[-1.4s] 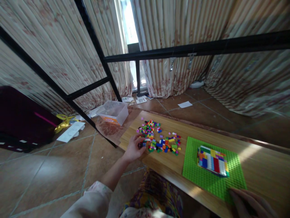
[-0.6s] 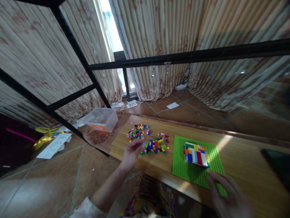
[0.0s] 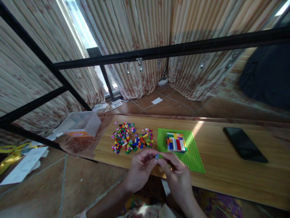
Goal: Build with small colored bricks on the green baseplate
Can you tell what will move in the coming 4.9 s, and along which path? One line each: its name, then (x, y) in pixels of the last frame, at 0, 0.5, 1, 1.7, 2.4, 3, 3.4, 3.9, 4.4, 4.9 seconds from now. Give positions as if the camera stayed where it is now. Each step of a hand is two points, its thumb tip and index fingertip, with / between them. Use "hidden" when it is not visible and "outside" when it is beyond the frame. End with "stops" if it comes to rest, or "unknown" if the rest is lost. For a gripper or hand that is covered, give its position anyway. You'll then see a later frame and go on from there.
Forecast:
small light blue brick: (157, 157) (161, 157) (132, 158) (158, 139) (169, 140) (168, 139) (170, 140) (170, 140) hidden hidden
small lime green brick: (161, 156) (167, 158) (149, 152) hidden hidden hidden hidden hidden hidden hidden
left hand: (160, 160)/(160, 156) (162, 159)/(162, 153) (136, 158)/(133, 156) (157, 141)/(160, 139) (167, 142)/(169, 138) (165, 138)/(166, 135) (168, 139)/(167, 135) (167, 140)/(169, 134) (170, 141)/(172, 134) (170, 143)/(173, 135)
right hand: (159, 161)/(157, 155) (169, 160)/(165, 156) (150, 153)/(147, 151) (182, 164)/(180, 161) (198, 160)/(196, 158) stops

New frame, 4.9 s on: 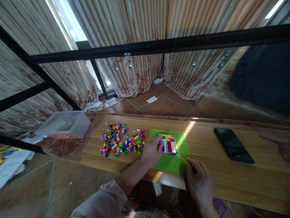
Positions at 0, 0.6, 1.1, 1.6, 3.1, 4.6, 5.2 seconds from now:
left hand: (161, 146)/(164, 137) (161, 145)/(164, 135) (162, 147)/(166, 138) (160, 145)/(164, 134) (148, 143)/(150, 142) (160, 145)/(162, 144) (160, 146)/(162, 145)

